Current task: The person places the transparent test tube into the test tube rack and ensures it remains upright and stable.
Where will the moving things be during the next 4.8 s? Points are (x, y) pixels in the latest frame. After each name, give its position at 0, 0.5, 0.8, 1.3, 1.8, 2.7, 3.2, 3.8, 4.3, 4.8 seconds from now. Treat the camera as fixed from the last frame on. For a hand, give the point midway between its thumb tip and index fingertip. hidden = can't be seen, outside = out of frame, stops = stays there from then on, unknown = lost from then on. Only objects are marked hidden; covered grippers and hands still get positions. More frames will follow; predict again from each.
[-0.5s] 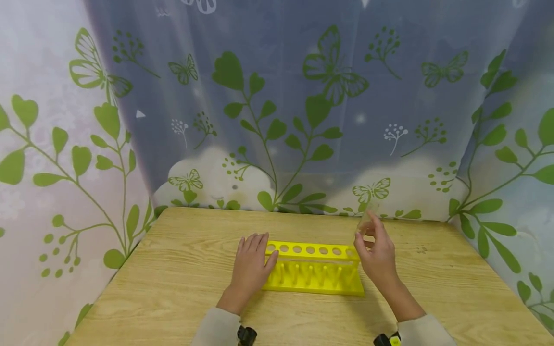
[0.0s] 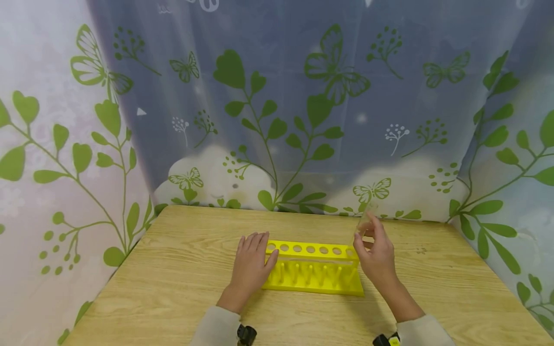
transparent test tube: (363, 225) (362, 226) (361, 227) (360, 227) (360, 228) (358, 230) (357, 231) stops

